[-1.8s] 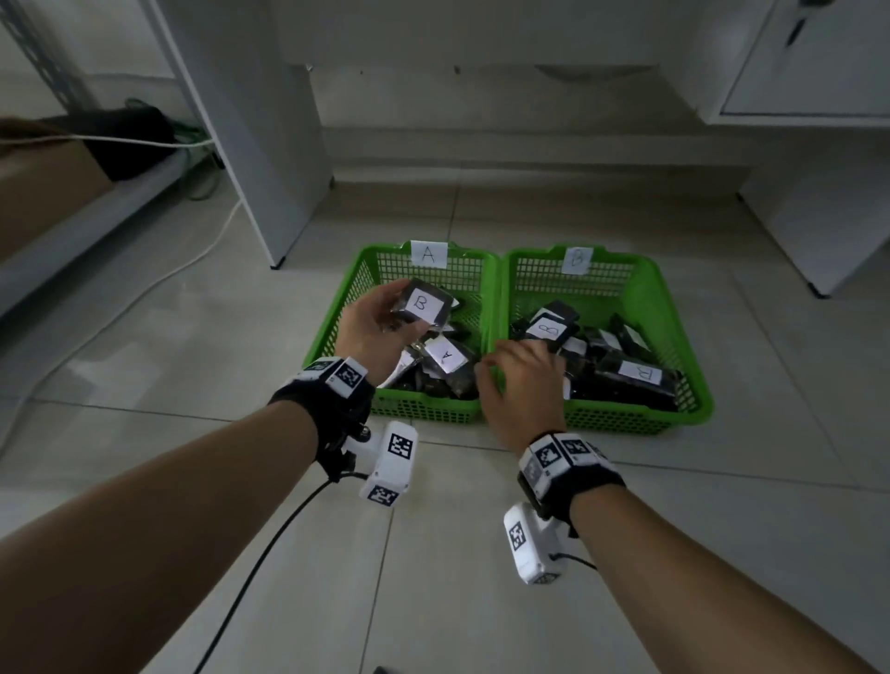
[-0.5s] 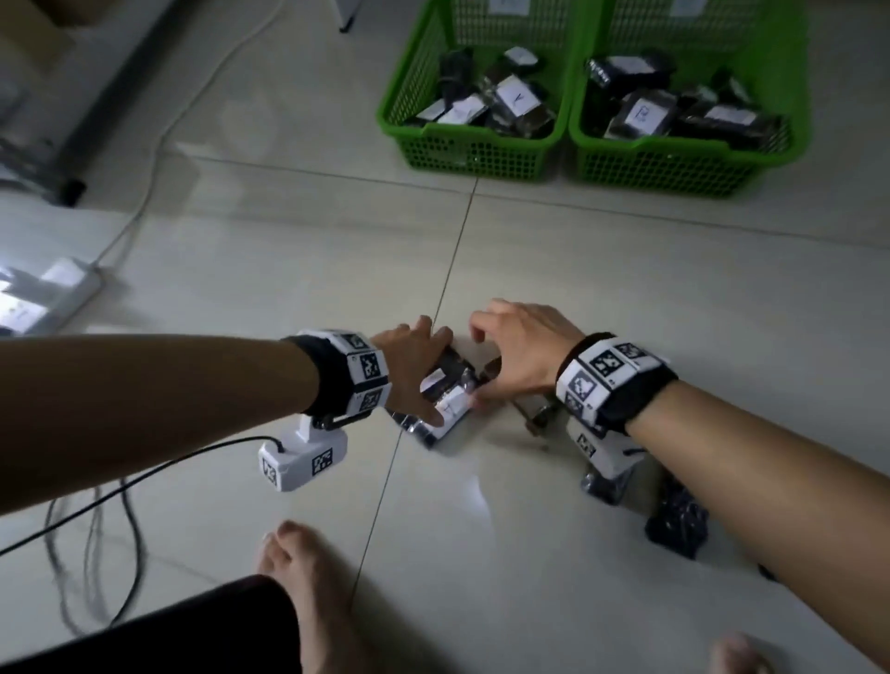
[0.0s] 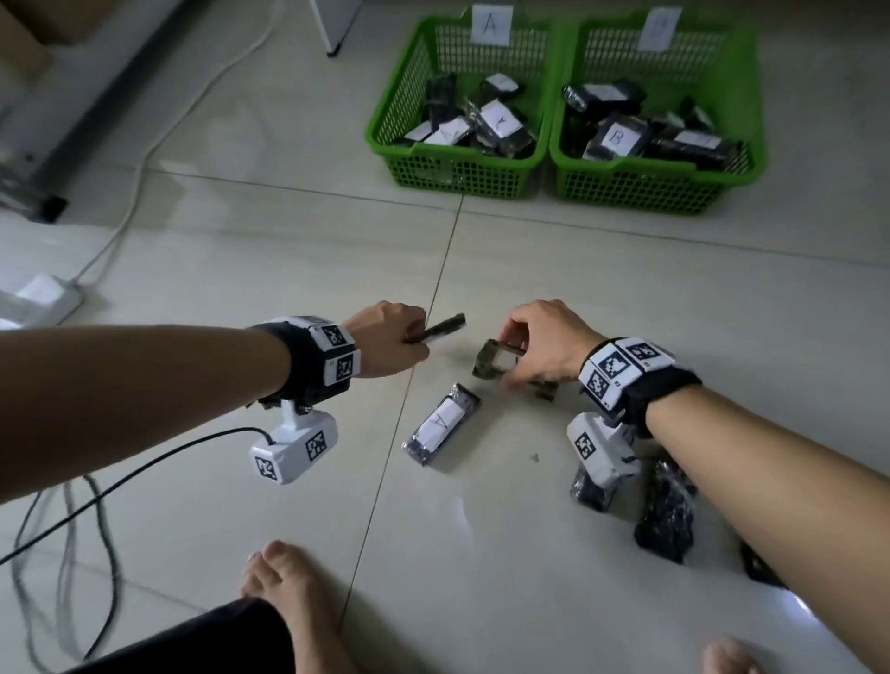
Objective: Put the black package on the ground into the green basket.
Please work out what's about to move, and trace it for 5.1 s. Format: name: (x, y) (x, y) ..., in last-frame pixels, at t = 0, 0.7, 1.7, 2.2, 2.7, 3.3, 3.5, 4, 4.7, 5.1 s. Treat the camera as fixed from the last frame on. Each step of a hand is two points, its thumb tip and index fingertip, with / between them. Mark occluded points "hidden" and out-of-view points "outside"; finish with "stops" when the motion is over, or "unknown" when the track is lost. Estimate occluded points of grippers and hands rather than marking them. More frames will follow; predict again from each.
flat wide black package with small A label: (439, 329) (496, 147) hidden hidden hidden hidden hidden hidden hidden hidden
olive-brown package labeled A: (508, 364) (584, 206) (492, 74) (485, 73) hidden hidden hidden hidden hidden hidden
slim black package with long white A label: (441, 424) (441, 424) (441, 424) (441, 424) (441, 424) (537, 366) (563, 355) (539, 285) (465, 114) (440, 101)
long shiny black package labeled A: (592, 488) (592, 488) (592, 488) (592, 488) (592, 488) (592, 488) (610, 470) (599, 365) (571, 170) (492, 91)
left hand: (418, 350)/(407, 342) (490, 206)/(476, 118) (432, 109)/(424, 127) (440, 107)/(430, 112) (473, 374)/(446, 350) (530, 386)/(530, 351) (560, 374)/(556, 341) (520, 309)/(541, 269) (466, 133)/(462, 108) (439, 105)/(433, 98)
right hand: (499, 390)/(506, 344) (564, 238)/(600, 171) (487, 83)/(505, 78) (495, 122)/(504, 99) (515, 278)/(509, 257) (614, 371)/(641, 381) (594, 423)/(643, 433) (589, 388)/(611, 370) (581, 193)/(589, 168) (494, 105)/(500, 103)

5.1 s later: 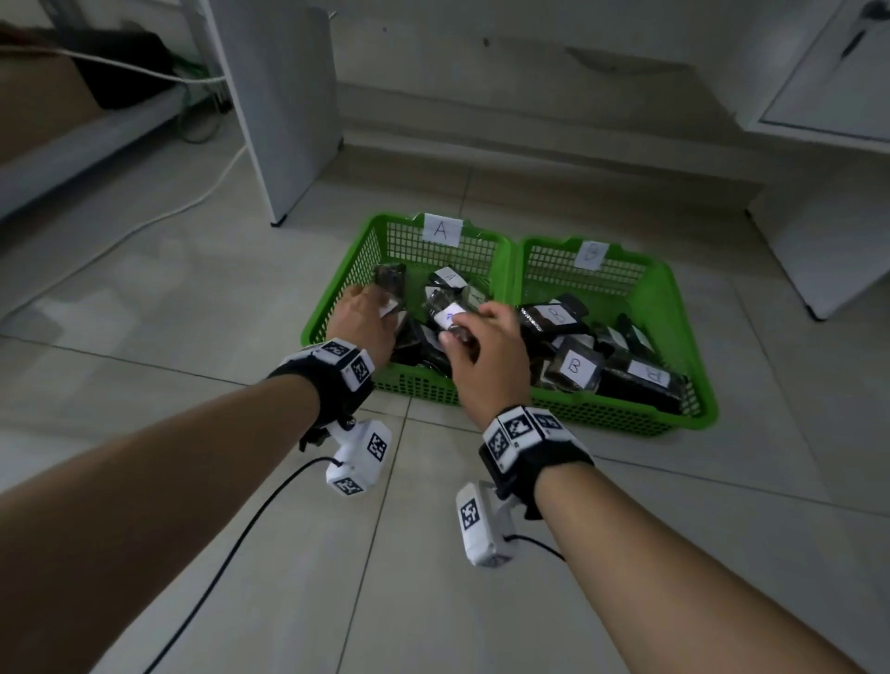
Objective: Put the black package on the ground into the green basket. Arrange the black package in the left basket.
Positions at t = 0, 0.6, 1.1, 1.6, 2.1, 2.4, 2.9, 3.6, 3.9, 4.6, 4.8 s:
crinkled black package labeled B: outside outside outside outside (685, 576) (651, 402) (559, 218) (569, 269) (585, 283) (574, 296) hidden
flat black package labeled B: outside outside outside outside (776, 557) (723, 417) (669, 252) (607, 317) (621, 332) hidden hidden
left hand: (390, 314)/(383, 303) (434, 323)/(419, 315) (707, 671)/(701, 644) outside (645, 531)/(626, 577) (635, 373)/(604, 423) (556, 220)/(538, 223) (574, 291)/(530, 273) (587, 300)/(550, 278) (541, 233)/(534, 250) (468, 235)/(466, 245)
right hand: (453, 336)/(459, 329) (492, 395)/(491, 379) outside outside (867, 590)/(865, 621) (803, 458)/(766, 448) (679, 293)/(706, 271) (605, 328)/(631, 340) (633, 337)/(644, 326) (612, 292)/(619, 286) (551, 269)/(556, 265)

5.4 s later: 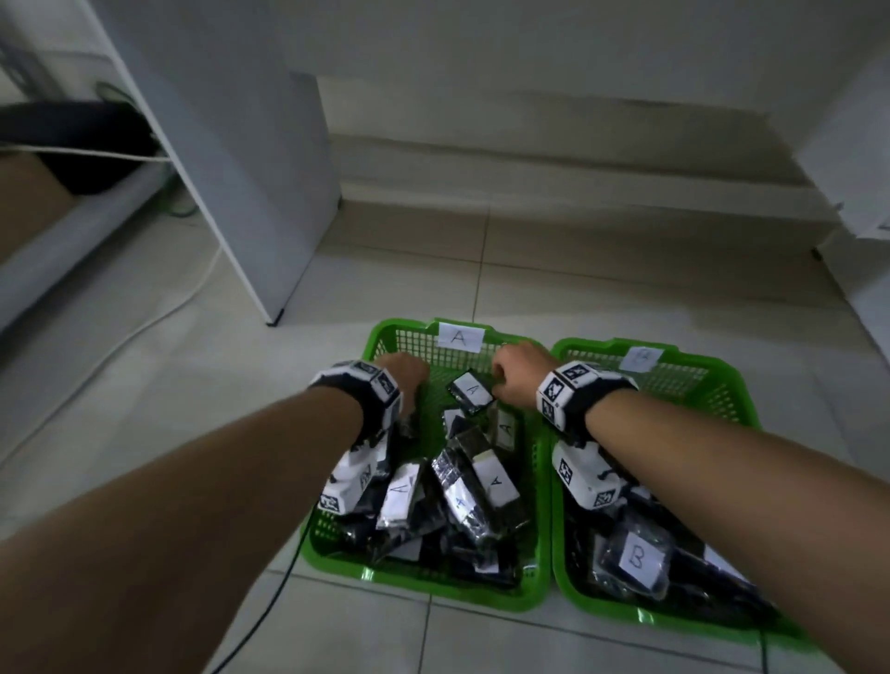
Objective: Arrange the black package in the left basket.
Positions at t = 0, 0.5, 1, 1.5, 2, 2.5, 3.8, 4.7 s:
olive-brown package labeled A: (503, 431) (503, 431) (503, 431) hidden hidden hidden hidden (489, 386)
small black package labeled A: (470, 392) (462, 394) (475, 392) (476, 372) (484, 381) (474, 384) (467, 386) hidden
small dark package labeled A: hidden hidden (429, 398) (412, 389) (430, 368) (436, 379) (436, 379) hidden
left hand: (407, 400)/(419, 384) (419, 425)/(407, 380) (428, 415)/(432, 384) (401, 380)/(423, 376) (412, 362)/(436, 353) (406, 385)/(440, 367) (408, 389)/(444, 377) (466, 374)/(465, 387)
right hand: (502, 385)/(506, 386) (476, 413)/(468, 388) (491, 387)/(469, 377) (496, 364)/(472, 364) (503, 370)/(485, 365) (495, 378)/(476, 369) (484, 399)/(482, 392) (495, 353)/(489, 352)

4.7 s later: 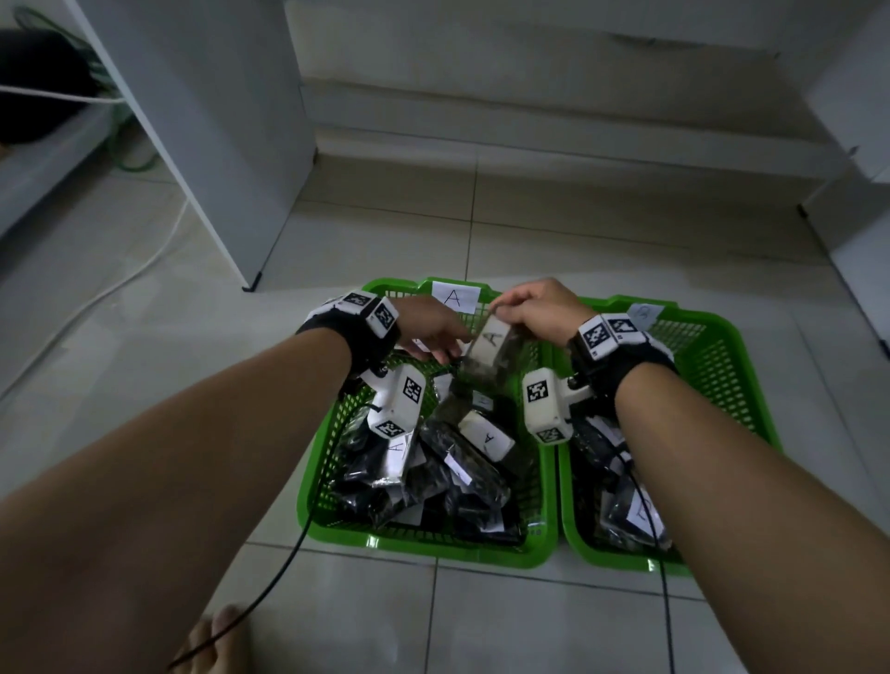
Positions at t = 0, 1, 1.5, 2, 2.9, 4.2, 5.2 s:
olive-brown package labeled A: (491, 347) (509, 406) stops
long brownish package labeled A: (485, 436) (485, 436) (485, 436) (485, 436) (482, 399) (465, 349) (415, 372)
small thin package with white A label: (444, 386) (437, 390) (407, 364) (403, 376) (403, 380) (403, 380) (374, 330)
left hand: (467, 335)/(465, 349) (428, 400)/(441, 376) (399, 374)/(391, 347) (391, 395)/(388, 356) (402, 364)/(399, 364) (396, 386)/(396, 356) (399, 355)/(401, 330)
right hand: (497, 312)/(490, 311) (493, 362)/(505, 358) (479, 397)/(471, 386) (482, 393)/(469, 399) (462, 359)/(465, 357) (497, 349)/(493, 333) (464, 332)/(446, 339)

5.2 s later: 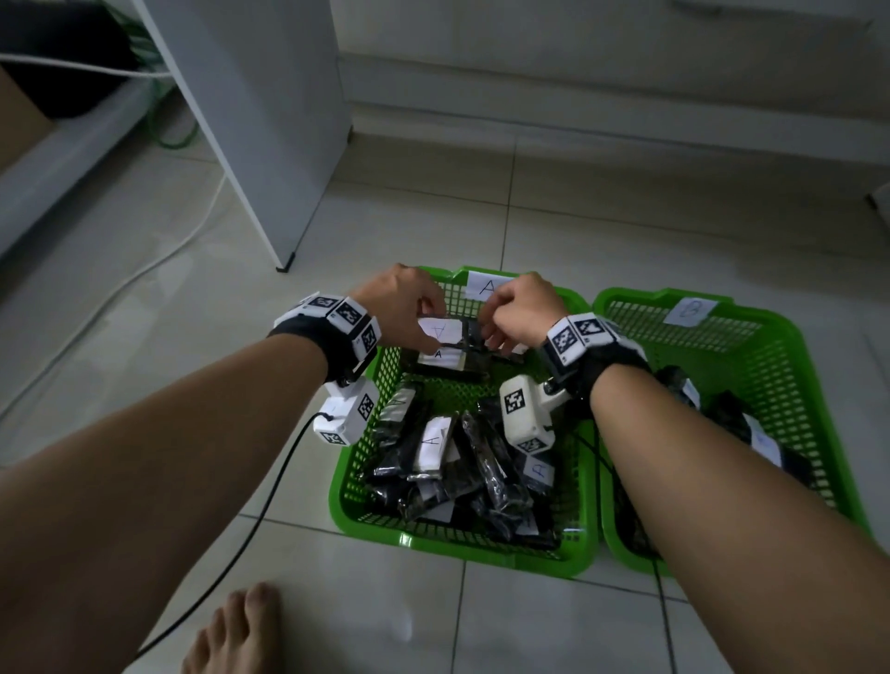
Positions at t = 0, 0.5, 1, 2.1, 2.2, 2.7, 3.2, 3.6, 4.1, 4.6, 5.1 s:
flat wide black package with small A label: hidden hidden (421, 417) (531, 320) (540, 310) (522, 310) (513, 315) (511, 332) (535, 293) (602, 275) (612, 237)
small thin package with white A label: (411, 316) (397, 287) (410, 281) hidden hidden hidden hidden hidden hidden hidden hidden
narrow black package labeled A: (396, 413) (396, 413) (418, 360) (454, 408) stops
left hand: (434, 343)/(437, 317) (403, 304)/(387, 285) (412, 294)/(398, 277) (433, 372)/(447, 368) (448, 357)/(459, 358) (487, 326)/(489, 321) (484, 306)/(489, 299) (445, 352)/(453, 342) (482, 319)/(487, 326) (513, 361)/(528, 337) (545, 331)/(530, 321)
right hand: (503, 322)/(484, 329) (394, 391)/(412, 379) (417, 390)/(401, 335) (536, 310)/(540, 280) (545, 296)/(546, 268) (550, 303)/(546, 283) (530, 359)/(536, 312) (541, 370)/(546, 333) (551, 354)/(555, 316) (552, 327)/(577, 303) (587, 267)/(587, 279)

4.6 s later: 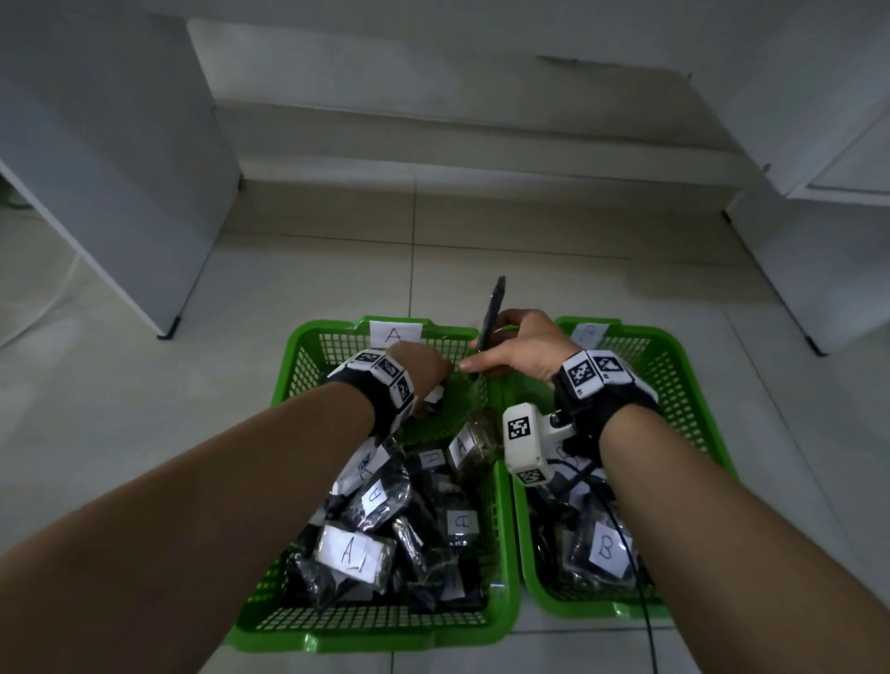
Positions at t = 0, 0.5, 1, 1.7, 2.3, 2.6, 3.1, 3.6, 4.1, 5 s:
flat wide black package with small A label: (491, 317) (488, 285) (410, 381) (396, 388) (407, 412) stops
olive-brown package labeled A: (471, 443) (471, 443) (471, 443) (471, 443) (471, 443) (471, 443) (471, 443) (421, 416) (359, 415) (337, 426)
small black package labeled A: hidden hidden hidden hidden (392, 352) (436, 356) (463, 355) (485, 356) (438, 406) hidden
left hand: (426, 405)/(440, 377) (448, 376)/(434, 364) (361, 430)/(361, 382) (360, 420)/(345, 392) (389, 385)/(402, 333) (358, 428)/(358, 376) (411, 407)/(397, 395) (429, 403)/(424, 406) (367, 393)/(348, 396) (373, 383)/(368, 375)
right hand: (453, 372)/(479, 341) (474, 312)/(482, 318) (431, 349)/(427, 340) (439, 382)/(442, 381) (413, 350)/(418, 341) (468, 363)/(464, 347) (486, 363)/(487, 360) (511, 370)/(502, 347) (460, 395)/(450, 388) (415, 387)/(415, 380)

